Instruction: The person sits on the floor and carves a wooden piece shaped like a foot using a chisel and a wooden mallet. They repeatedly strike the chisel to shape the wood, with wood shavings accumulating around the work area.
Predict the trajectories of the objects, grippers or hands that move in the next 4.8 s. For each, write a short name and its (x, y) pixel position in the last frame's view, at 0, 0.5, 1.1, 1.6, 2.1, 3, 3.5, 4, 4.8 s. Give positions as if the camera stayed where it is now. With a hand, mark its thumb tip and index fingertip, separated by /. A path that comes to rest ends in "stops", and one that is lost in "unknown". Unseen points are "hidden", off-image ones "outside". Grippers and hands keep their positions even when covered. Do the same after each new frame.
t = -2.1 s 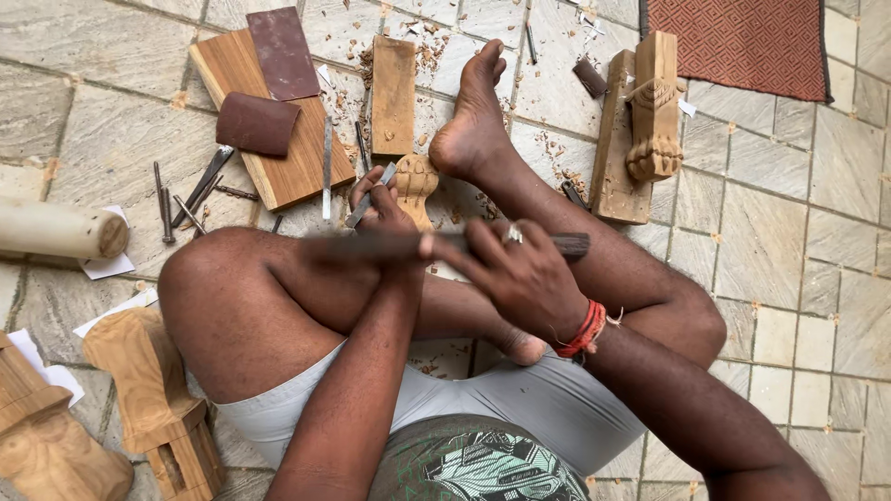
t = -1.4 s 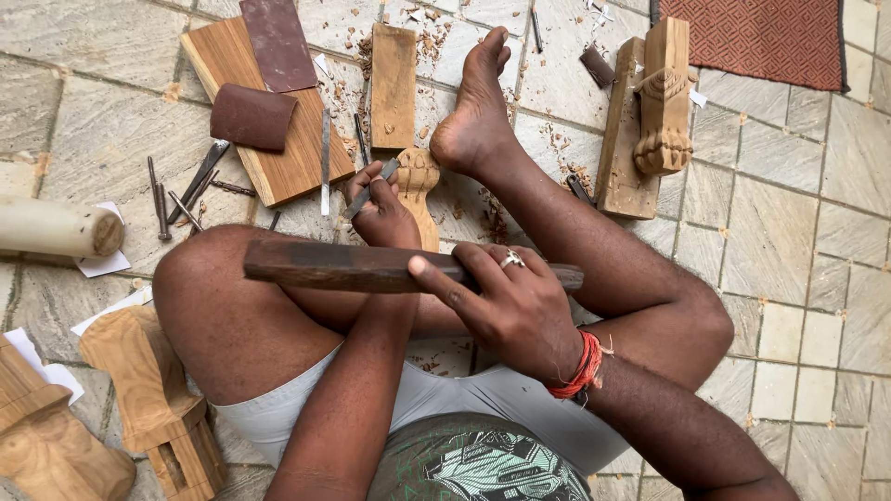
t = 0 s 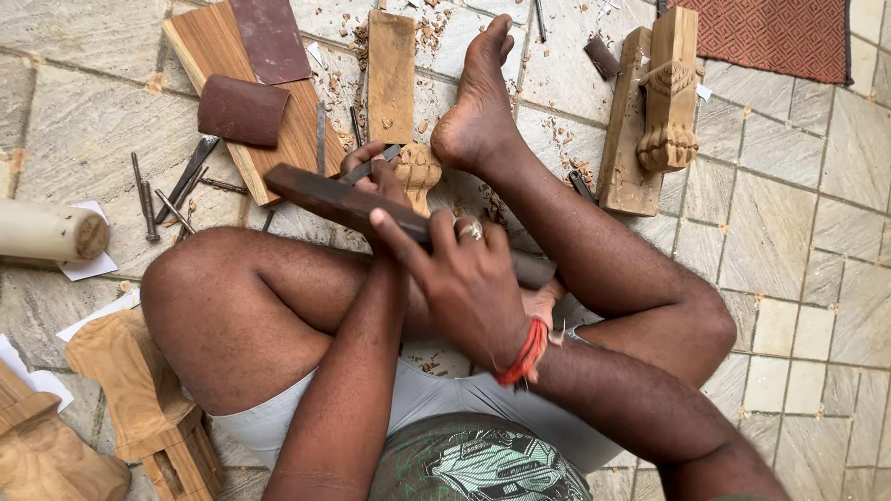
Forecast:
dark wooden mallet: (404, 225) (404, 235) (614, 200) (598, 198) (581, 179) (461, 158) (570, 191) (508, 125) (452, 71)
wide flat metal chisel: (370, 166) (366, 170) (345, 105) (374, 136) (387, 135) (365, 119) (354, 110) (379, 114) (380, 106)
left hand: (375, 162)/(377, 153) (377, 163)/(379, 152) (365, 115)/(367, 108) (388, 140)/(388, 131) (396, 147)/(396, 136) (396, 155)/(393, 149) (367, 130)/(354, 91) (389, 131)/(382, 113) (387, 132)/(374, 116)
right hand: (419, 273)/(377, 216) (434, 266)/(389, 216) (602, 242)/(616, 200) (588, 230)/(605, 194) (558, 234)/(602, 179) (492, 236)/(510, 162) (545, 243)/(572, 185) (492, 177)/(514, 109) (463, 105)/(461, 71)

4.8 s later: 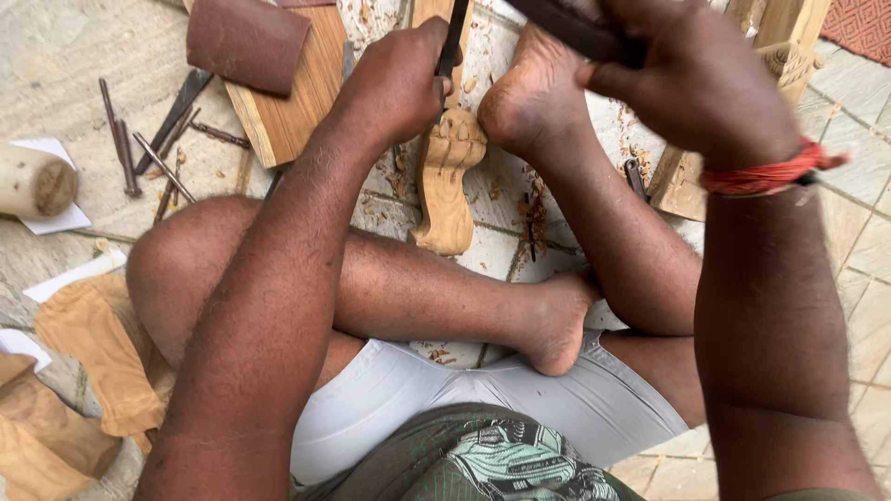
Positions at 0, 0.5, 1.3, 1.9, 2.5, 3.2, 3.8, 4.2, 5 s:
dark wooden mallet: (578, 28) (633, 22) (653, 164) (651, 172) (547, 162) (544, 179) (638, 239) (607, 185) (638, 169)
wide flat metal chisel: (451, 45) (443, 50) (349, 63) (422, 131) hidden hidden (434, 127) (429, 112) (430, 75)
left hand: (453, 81)/(441, 57) (447, 82)/(436, 57) (371, 96)/(360, 78) (447, 129)/(433, 127) (462, 150)/(462, 138) (456, 155)/(456, 144) (446, 144)/(446, 133) (443, 134)/(448, 121) (438, 89)/(424, 30)
right hand: (578, 79)/(589, 30) (586, 38)/(603, 22) (637, 208)/(643, 159) (640, 196)/(656, 146) (560, 241)/(634, 210) (555, 262)/(616, 207) (596, 296)/(723, 276) (577, 258)/(655, 202) (612, 242)/(666, 175)

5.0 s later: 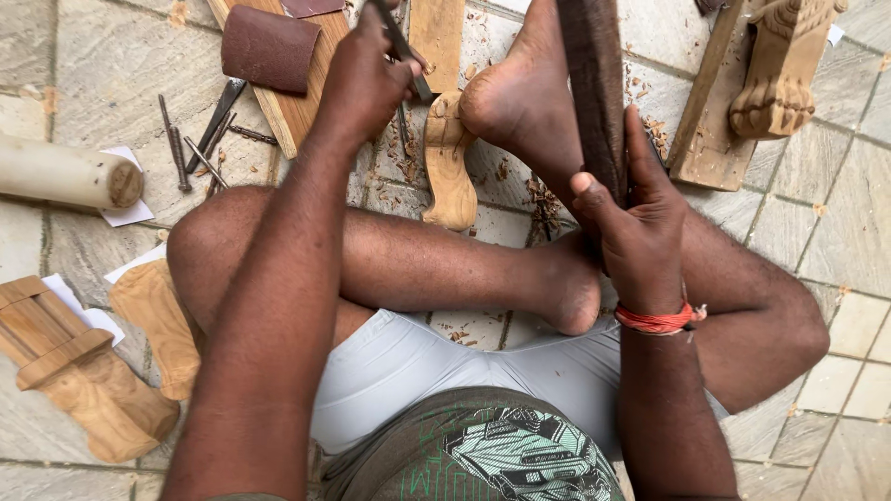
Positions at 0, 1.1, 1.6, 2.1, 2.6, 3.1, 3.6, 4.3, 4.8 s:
dark wooden mallet: (597, 104) (547, 16) (543, 19) (569, 98) (580, 65) (533, 40) (498, 49) (543, 30) (457, 63)
wide flat metal chisel: (402, 49) (426, 54) (420, 49) (416, 58) (424, 74) (431, 75) (423, 78) (419, 75) (409, 60)
left hand: (412, 61)/(392, 7) (432, 74)/(416, 44) (427, 73)/(416, 52) (420, 66)/(419, 50) (425, 76)/(429, 69) (431, 84)/(433, 69) (434, 72)/(424, 48) (426, 71)/(404, 49) (419, 78)/(389, 40)
right hand: (578, 181)/(630, 109) (546, 57)/(567, 28) (548, 69)/(563, 20) (572, 166)/(605, 78) (562, 122)/(602, 10) (533, 76)/outside (516, 109)/(498, 5) (512, 71)/(531, 31) (503, 109)/(483, 17)

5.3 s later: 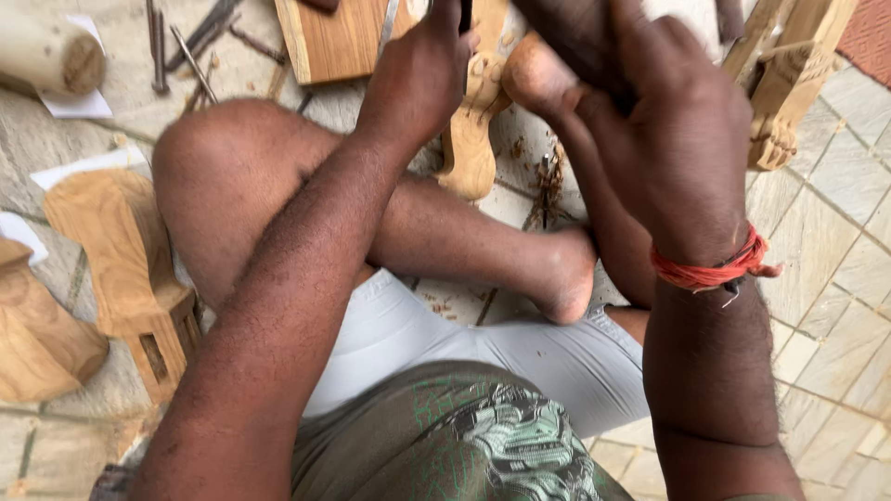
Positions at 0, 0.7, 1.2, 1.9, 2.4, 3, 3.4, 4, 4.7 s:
dark wooden mallet: (578, 39) (555, 49) (545, 44) (568, 44) (600, 38) (672, 148) (692, 169) (691, 164) (678, 163)
wide flat metal chisel: (465, 19) (457, 28) (456, 34) (458, 31) (466, 36) (456, 44) outside (389, 16) (389, 16)
thin dark metal chisel: (433, 94) (433, 94) (433, 94) (433, 94) (433, 94) (433, 94) (433, 94) (433, 94) (454, 98)
left hand: (467, 45)/outside (461, 54)/(441, 14) (462, 55)/(440, 17) (463, 48)/(445, 25) (468, 48)/(453, 33) (454, 33)/(436, 14) outside (419, 60)/(417, 60) (438, 101)/(411, 93)
right hand: (571, 106)/(607, 6) (547, 116)/(587, 14) (532, 107)/outside (566, 98)/(586, 33) (587, 81)/(611, 47) (655, 176)/(657, 147) (682, 185)/(674, 182) (676, 187)/(670, 176) (664, 185)/(656, 176)

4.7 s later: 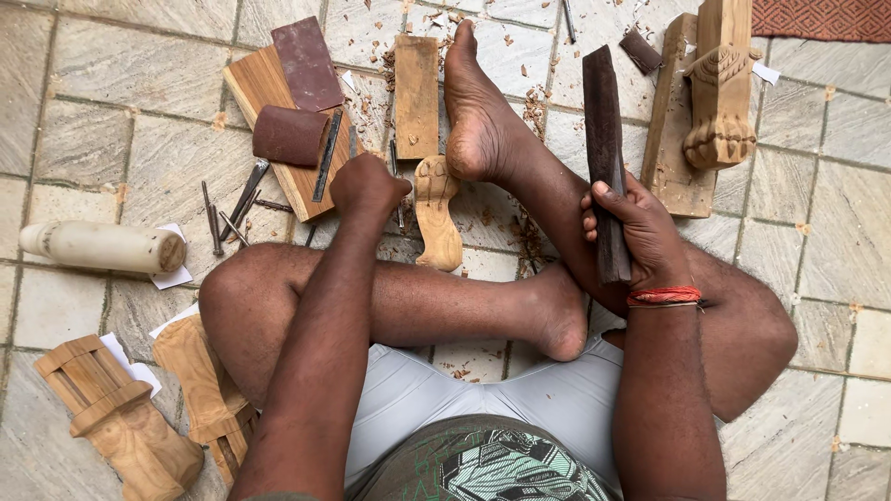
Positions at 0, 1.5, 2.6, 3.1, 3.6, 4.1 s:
dark wooden mallet: (606, 160) (553, 162) (436, 251) (435, 275) (419, 305) (421, 300)
thin dark metal chisel: (397, 185) (449, 197) (440, 115) (446, 119) (453, 123) (454, 118)
left hand: (407, 188)/(384, 190) (425, 221)/(444, 210) (417, 211)/(437, 194) (414, 187)/(432, 178) (432, 224)/(449, 211) (432, 219)/(450, 205)
right hand: (599, 184)/(596, 178) (551, 235)/(598, 176) (490, 280)/(499, 255) (493, 290)/(500, 270) (490, 310)/(493, 282) (503, 286)/(507, 272)

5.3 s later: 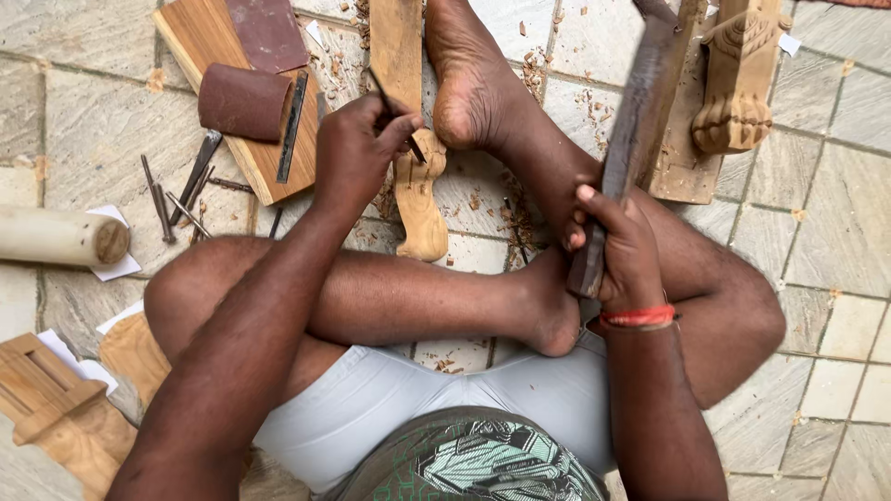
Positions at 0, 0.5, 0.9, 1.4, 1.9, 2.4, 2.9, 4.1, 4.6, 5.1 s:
dark wooden mallet: (620, 160) (575, 158) (609, 154) (587, 94) (570, 101) (530, 117) (584, 127) (497, 140) (548, 145) (501, 137)
thin dark metal chisel: (397, 114) (425, 95) (441, 91) (445, 96) (450, 95) (452, 105) (451, 114) (446, 136) (451, 128) (436, 134)
left hand: (412, 119)/(405, 119) (433, 113)/(432, 89) (440, 116)/(443, 89) (439, 125)/(438, 106) (446, 127)/(436, 114) (450, 136)/(438, 122) (448, 138)/(435, 129) (441, 138)/(443, 125) (438, 150)/(438, 139) (439, 151)/(435, 139)
right hand: (584, 193)/(582, 181) (541, 238)/(568, 173) (550, 223)/(631, 112) (537, 135)/(583, 38) (547, 150)/(575, 77) (549, 191)/(569, 107) (550, 186)/(595, 102) (516, 238)/(555, 155) (525, 223)/(601, 159) (514, 234)/(560, 155)

